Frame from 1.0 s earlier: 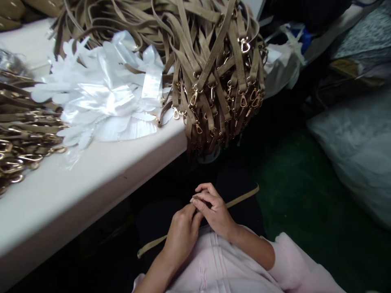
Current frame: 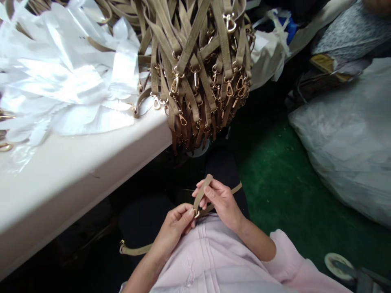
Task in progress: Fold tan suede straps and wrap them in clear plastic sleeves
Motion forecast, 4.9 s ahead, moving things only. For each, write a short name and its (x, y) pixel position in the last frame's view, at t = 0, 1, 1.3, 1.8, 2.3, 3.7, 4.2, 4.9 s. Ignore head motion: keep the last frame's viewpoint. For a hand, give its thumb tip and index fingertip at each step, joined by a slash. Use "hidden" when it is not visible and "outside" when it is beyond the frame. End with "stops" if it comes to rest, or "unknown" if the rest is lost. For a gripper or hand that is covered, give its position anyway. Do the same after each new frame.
tan suede strap with gold buckle: (198, 207) (170, 219) (175, 222) (185, 207) (191, 207) (179, 225) (182, 225) (192, 207)
left hand: (194, 208)/(197, 217) (157, 230)/(165, 218) (167, 229)/(175, 218) (188, 210)/(189, 212) (192, 209)/(197, 207) (175, 231)/(180, 223) (172, 232)/(181, 221) (193, 213)/(194, 214)
right hand: (206, 186)/(199, 185) (193, 208)/(194, 215) (187, 209)/(189, 219) (189, 217)/(186, 207) (196, 194)/(196, 202) (191, 218)/(191, 219) (194, 213)/(192, 213) (196, 209)/(194, 212)

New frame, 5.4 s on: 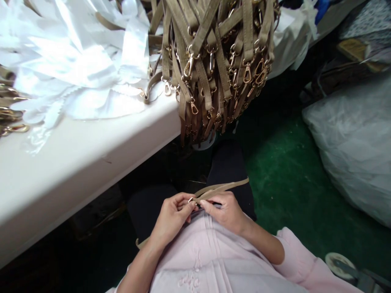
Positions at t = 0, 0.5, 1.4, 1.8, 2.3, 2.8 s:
tan suede strap with gold buckle: (197, 199) (196, 201) (187, 198) (203, 188) (187, 205) (202, 207)
left hand: (199, 201)/(197, 199) (196, 199)/(197, 199) (186, 199)/(191, 195) (191, 211)/(191, 193) (181, 215)/(183, 201) (196, 214)/(198, 201)
right hand: (202, 202)/(198, 207) (202, 212)/(196, 212) (205, 205)/(193, 201) (188, 222)/(177, 211) (198, 205)/(194, 202) (203, 191)/(200, 194)

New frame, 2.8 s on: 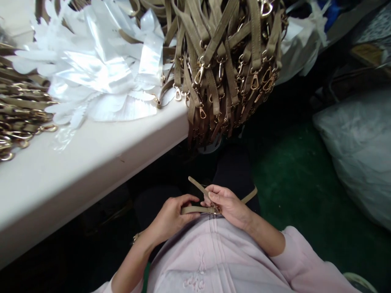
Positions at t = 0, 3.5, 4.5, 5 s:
tan suede strap with gold buckle: (206, 209) hidden (136, 148) (137, 150)
clear plastic sleeve: hidden (134, 102) outside (263, 21)
right hand: (208, 193)/(205, 196) (140, 105)/(156, 115) unknown

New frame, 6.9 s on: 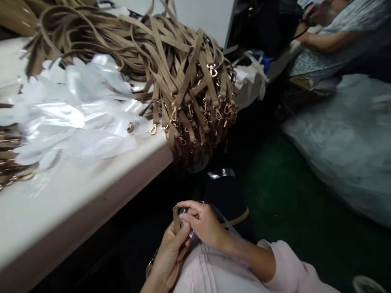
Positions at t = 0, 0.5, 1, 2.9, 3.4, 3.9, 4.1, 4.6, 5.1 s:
tan suede strap with gold buckle: (177, 223) (148, 214) (154, 255) (117, 233) (139, 225) (158, 219) (155, 226) (168, 216) (160, 250)
clear plastic sleeve: (205, 213) (190, 207) (192, 219) hidden hidden (178, 199) (182, 204) (183, 205) (174, 213)
left hand: (188, 220)/(189, 220) (164, 208)/(162, 211) (145, 199)/(156, 197) (130, 221)/(139, 217) unknown
right hand: (182, 214)/(176, 205) (187, 249)/(176, 222) (196, 235)/(197, 236) unknown

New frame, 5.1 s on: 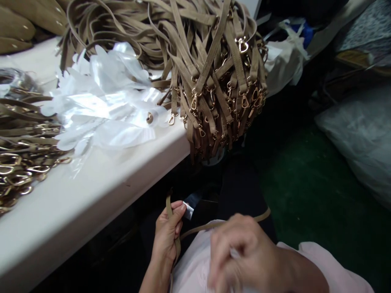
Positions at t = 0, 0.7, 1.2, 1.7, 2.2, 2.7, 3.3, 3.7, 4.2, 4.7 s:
tan suede strap with gold buckle: (178, 239) (185, 233) (202, 208) (202, 208) (196, 207) (189, 222) (188, 219) (200, 220) (201, 209) (193, 209)
clear plastic sleeve: (191, 205) (204, 204) (213, 180) (209, 185) (202, 189) (217, 177) (207, 191) (220, 172) (222, 173) (213, 185)
left hand: (186, 205)/(181, 204) (171, 202)/(177, 193) (204, 216)/(211, 215) (205, 214)/(210, 214) (198, 207)/(206, 214) (174, 221)/(188, 220) (195, 222)/(191, 201) (191, 208)/(205, 209) (198, 210)/(201, 215) (193, 205)/(194, 202)
right hand: outside/(216, 291) (200, 204)/(202, 213) (213, 179)/(209, 183) (209, 186)/(205, 190) (197, 201)/(199, 209) (213, 185)/(212, 188) (207, 191)/(206, 195) (220, 178)/(220, 180) (221, 179)/(218, 185) (214, 188)/(210, 194)

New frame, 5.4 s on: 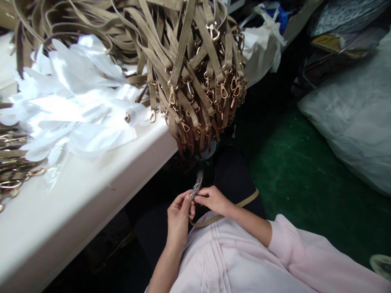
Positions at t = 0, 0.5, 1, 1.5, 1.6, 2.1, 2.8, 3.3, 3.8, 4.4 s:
tan suede strap with gold buckle: (192, 208) (197, 204) (196, 200) (198, 200) (199, 200) (205, 200) (207, 199) (208, 200) (210, 195) (204, 197)
clear plastic sleeve: (197, 184) (198, 184) (196, 187) (197, 190) (200, 188) (205, 185) (205, 185) (208, 187) (210, 184) (206, 187)
left hand: (192, 194)/(193, 192) (194, 195)/(194, 197) (193, 199)/(189, 189) (201, 202)/(193, 189) (200, 203)/(194, 189) (209, 202)/(200, 184) (203, 209)/(208, 209) (208, 201)/(207, 202) (209, 204)/(210, 214) (204, 199)/(202, 189)
right hand: (193, 199)/(195, 203) (200, 196)/(198, 189) (198, 199)/(195, 196) (203, 194)/(201, 196) (205, 191)/(204, 193) (212, 200)/(210, 205) (209, 197)/(211, 203) (212, 196)/(214, 202) (212, 197)/(214, 203) (210, 198)/(209, 197)

